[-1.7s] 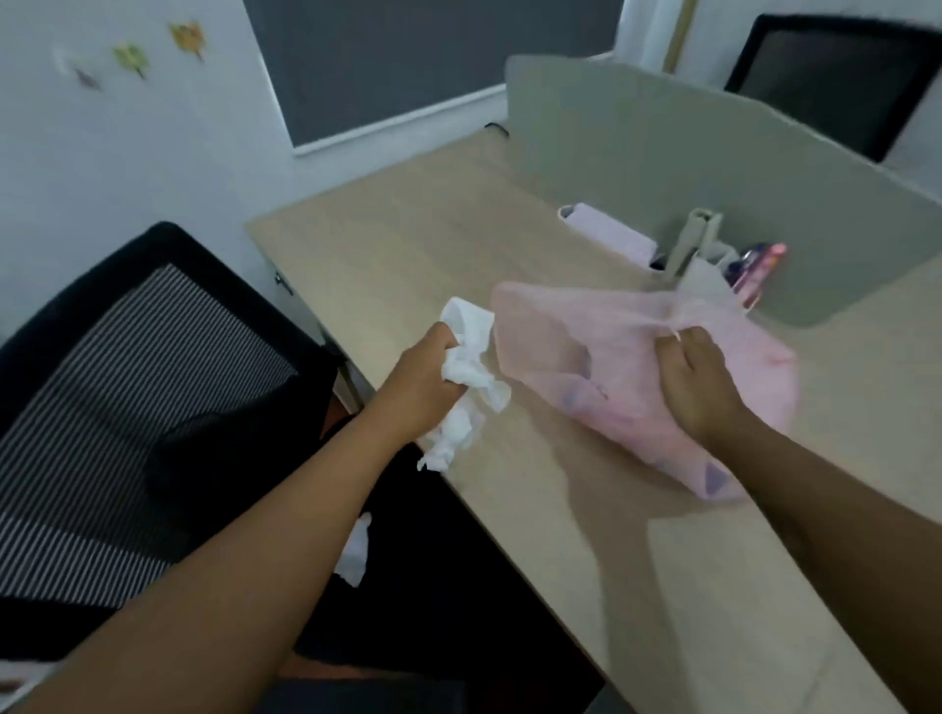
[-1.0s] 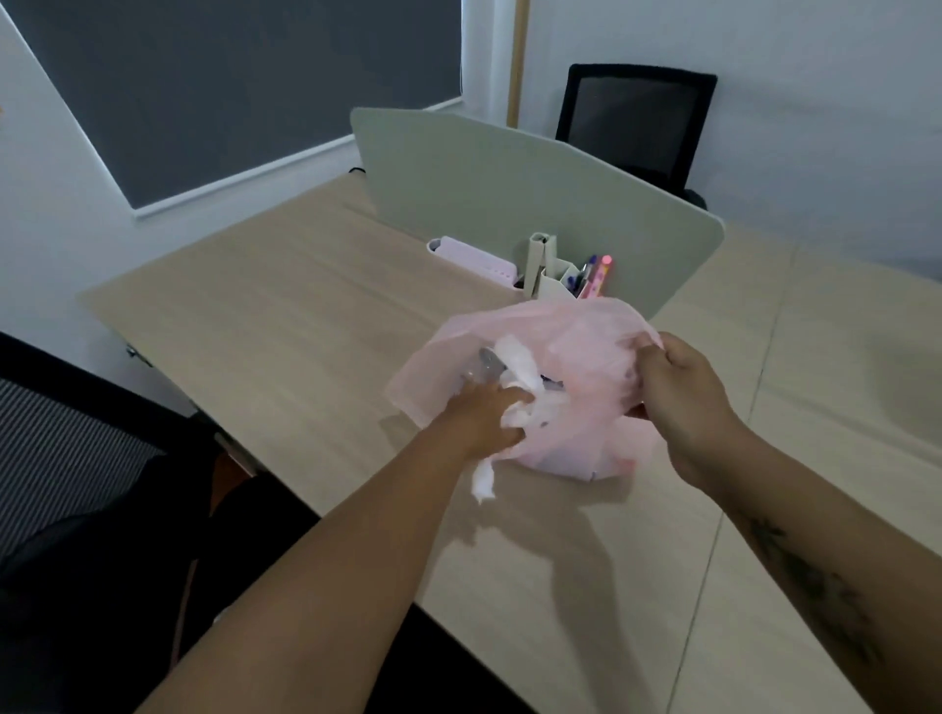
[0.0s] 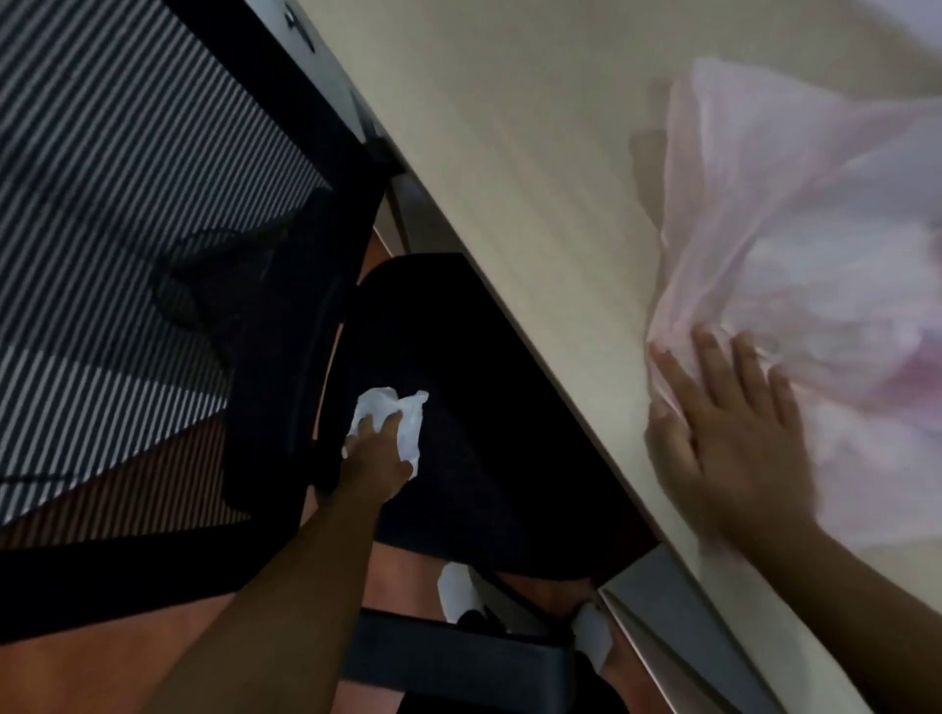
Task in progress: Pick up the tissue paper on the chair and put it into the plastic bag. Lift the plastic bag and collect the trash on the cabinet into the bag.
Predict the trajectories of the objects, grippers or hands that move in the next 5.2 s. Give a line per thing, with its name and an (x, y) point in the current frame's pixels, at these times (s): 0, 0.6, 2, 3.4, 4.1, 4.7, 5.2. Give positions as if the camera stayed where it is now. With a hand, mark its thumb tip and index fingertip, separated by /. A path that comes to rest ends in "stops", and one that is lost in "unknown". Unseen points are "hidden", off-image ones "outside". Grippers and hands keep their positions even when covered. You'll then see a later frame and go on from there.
pink plastic bag: (810, 294) (810, 294) outside outside (800, 284) (784, 284) (810, 288)
small white tissue: (391, 423) (449, 396) hidden hidden hidden hidden hidden
black mesh office chair: (243, 353) (243, 353) (243, 353) (243, 353) (225, 399) (385, 440) (445, 378)
left hand: (410, 465)/(398, 415) (403, 376)/(408, 382) outside outside outside outside/(110, 581) (480, 557)/(297, 565)
right hand: (667, 412)/(662, 348) (708, 404)/(681, 358) unknown

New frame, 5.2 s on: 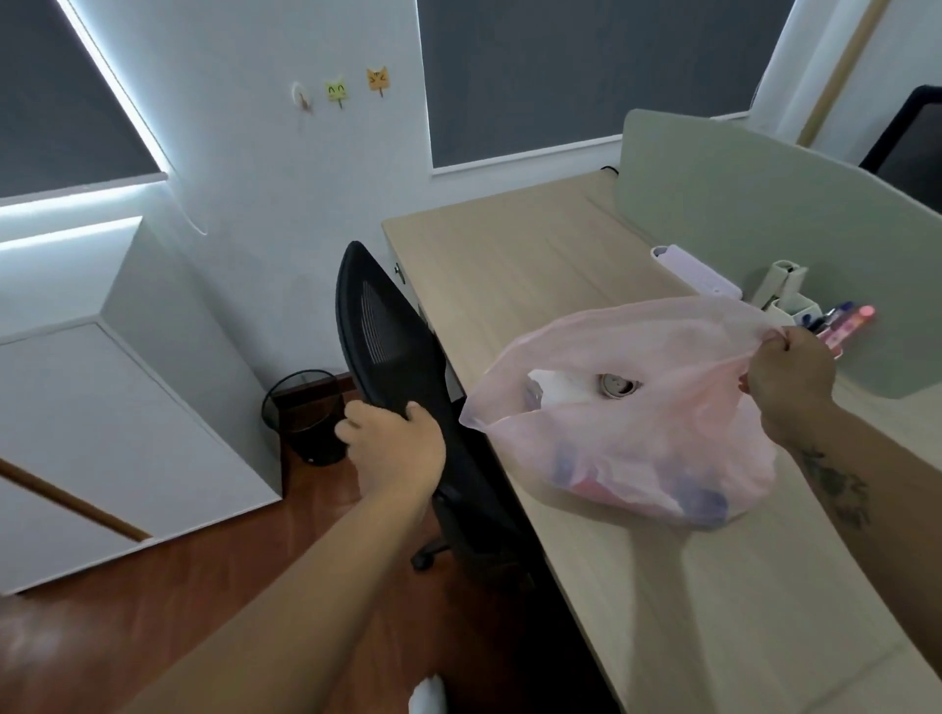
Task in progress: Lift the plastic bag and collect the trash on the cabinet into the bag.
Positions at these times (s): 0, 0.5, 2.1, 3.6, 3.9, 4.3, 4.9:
pink plastic bag: (626, 412) (617, 413) outside outside outside outside outside
black mesh office chair: (419, 405) (383, 325) (383, 325) hidden hidden hidden hidden
left hand: (405, 394)/(365, 406) (565, 397)/(546, 301) outside outside outside outside outside
right hand: (776, 334)/(753, 343) (781, 373)/(753, 382) outside outside outside outside outside

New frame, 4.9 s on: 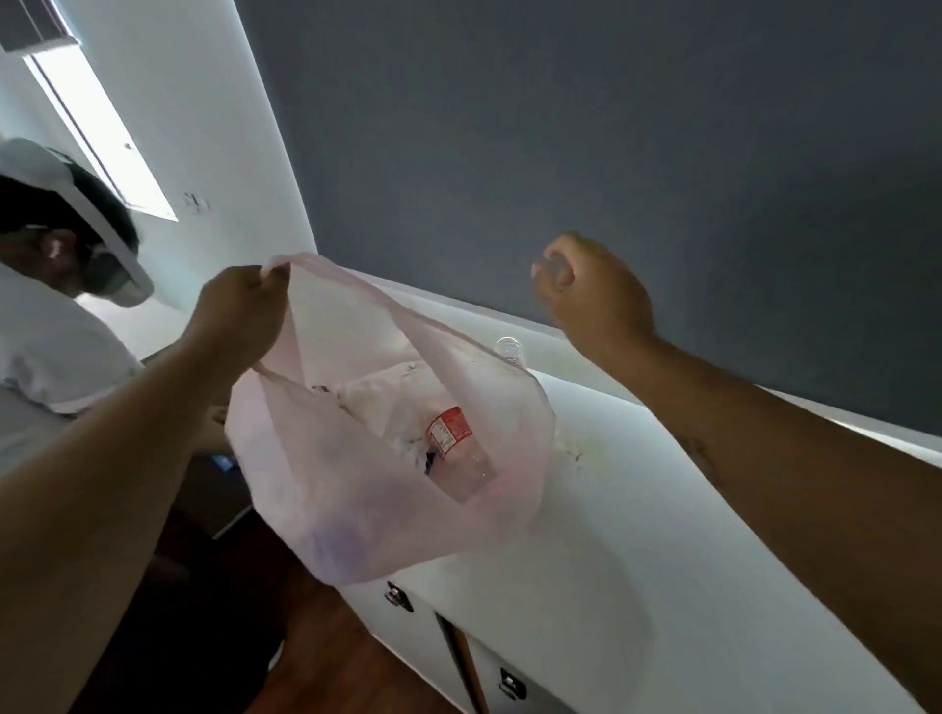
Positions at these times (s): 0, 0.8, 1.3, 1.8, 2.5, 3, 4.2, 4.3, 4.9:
pink plastic bag: (383, 434) (390, 432) (353, 444) (325, 440) (317, 451) (325, 452) (318, 438) (307, 432) (453, 359)
clear plastic bottle with red label: (442, 430) (443, 433) hidden hidden (422, 453) (431, 458) hidden hidden hidden
crumpled cream-white paper: (571, 453) (614, 369) hidden hidden (319, 447) (333, 436) hidden hidden hidden
crumpled bluish-white paper: hidden hidden hidden hidden (472, 409) (341, 438) hidden hidden hidden
clear plastic bottle with blue cap: (509, 352) (509, 352) (509, 352) (509, 352) (509, 352) (509, 346) (350, 384) (363, 391) hidden
left hand: (278, 258)/(288, 301) (307, 261)/(312, 306) (254, 264)/(272, 310) (182, 291)/(188, 315) (245, 281)/(264, 315) (259, 279)/(251, 335) (251, 243)/(248, 300) (236, 248)/(234, 301) (263, 254)/(264, 257)
right hand: (539, 266)/(549, 259) (614, 383)/(624, 393) (355, 424)/(345, 371) (422, 580)/(487, 484) (453, 431)/(471, 442) (449, 322)/(469, 314) (319, 414)/(333, 347) (351, 415)/(377, 343) (728, 261)/(716, 245)

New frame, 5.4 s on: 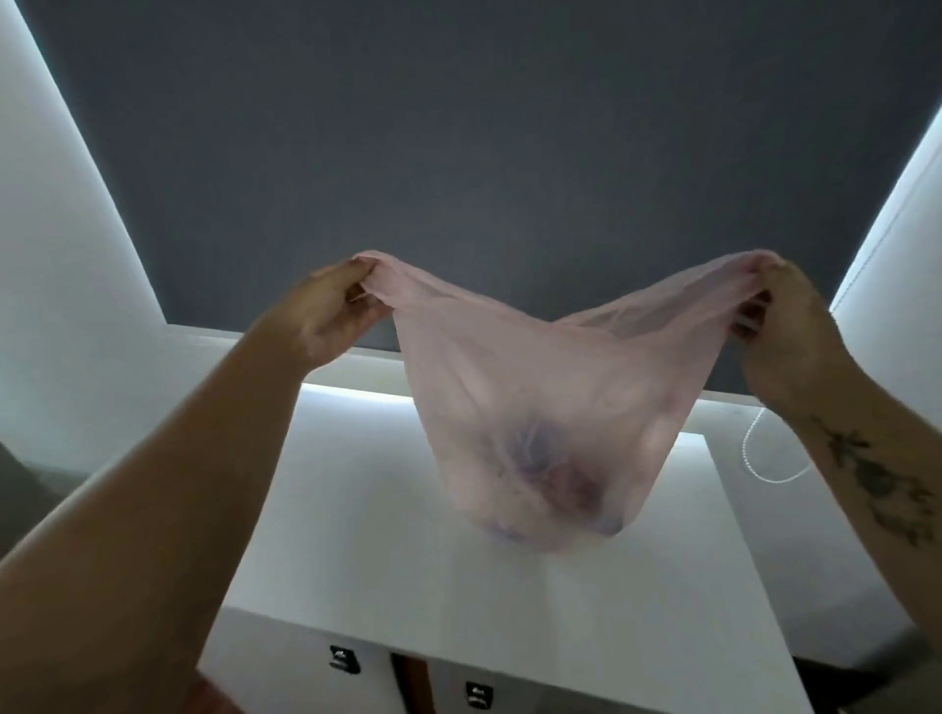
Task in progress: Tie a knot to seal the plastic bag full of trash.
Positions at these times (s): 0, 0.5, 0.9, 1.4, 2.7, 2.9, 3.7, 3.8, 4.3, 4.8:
pink plastic bag: (552, 412) (498, 408) (483, 407) (505, 412) (500, 414) (508, 420) stops
left hand: (370, 263)/(388, 264) (369, 261)/(386, 275) (381, 287)/(409, 296) (446, 294)/(452, 290) unknown
right hand: (756, 269)/(729, 264) (629, 299)/(638, 298) (619, 315)/(596, 321) (592, 327)/(581, 320) (549, 321)/(544, 353) (568, 351)/(551, 371) (533, 346)/(523, 346) (534, 338)/(519, 343) (549, 329)/(545, 343) (531, 370)/(520, 374)

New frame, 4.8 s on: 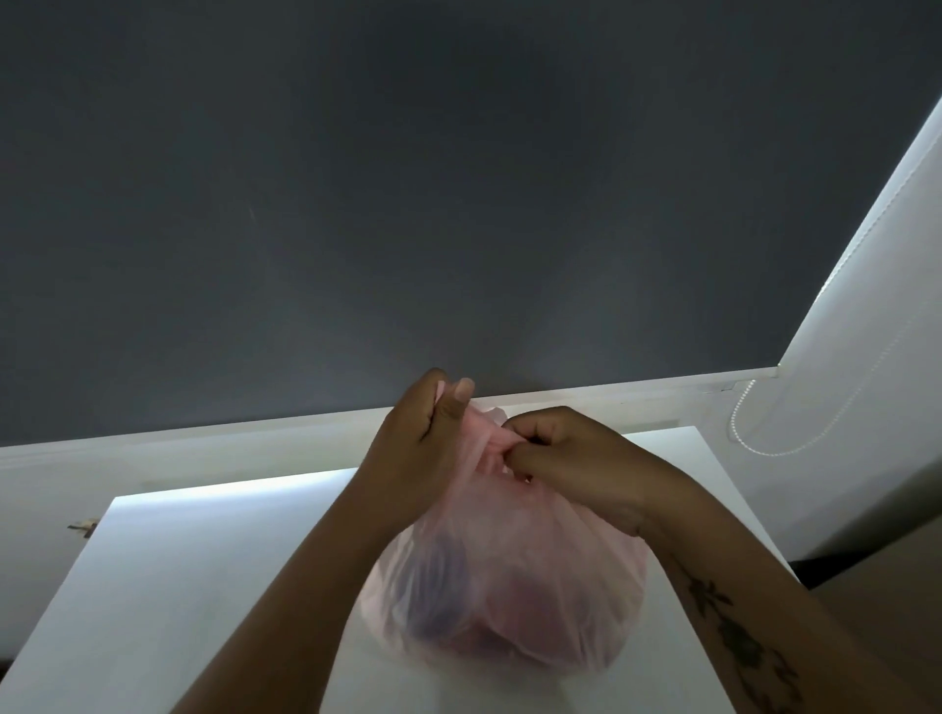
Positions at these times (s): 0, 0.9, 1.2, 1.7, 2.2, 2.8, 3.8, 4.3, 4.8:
pink plastic bag: (503, 559) (490, 545) (506, 527) (519, 567) (527, 598) outside hidden outside (827, 682)
left hand: (470, 376)/(450, 416) (451, 379)/(444, 418) (354, 413)/(347, 450) (403, 468)/(425, 483) (405, 502)/(432, 501) outside unknown
right hand: (510, 454)/(500, 478) (524, 413)/(501, 409) (597, 431)/(603, 447) (463, 510)/(464, 423) (505, 481)/(518, 516) outside unknown

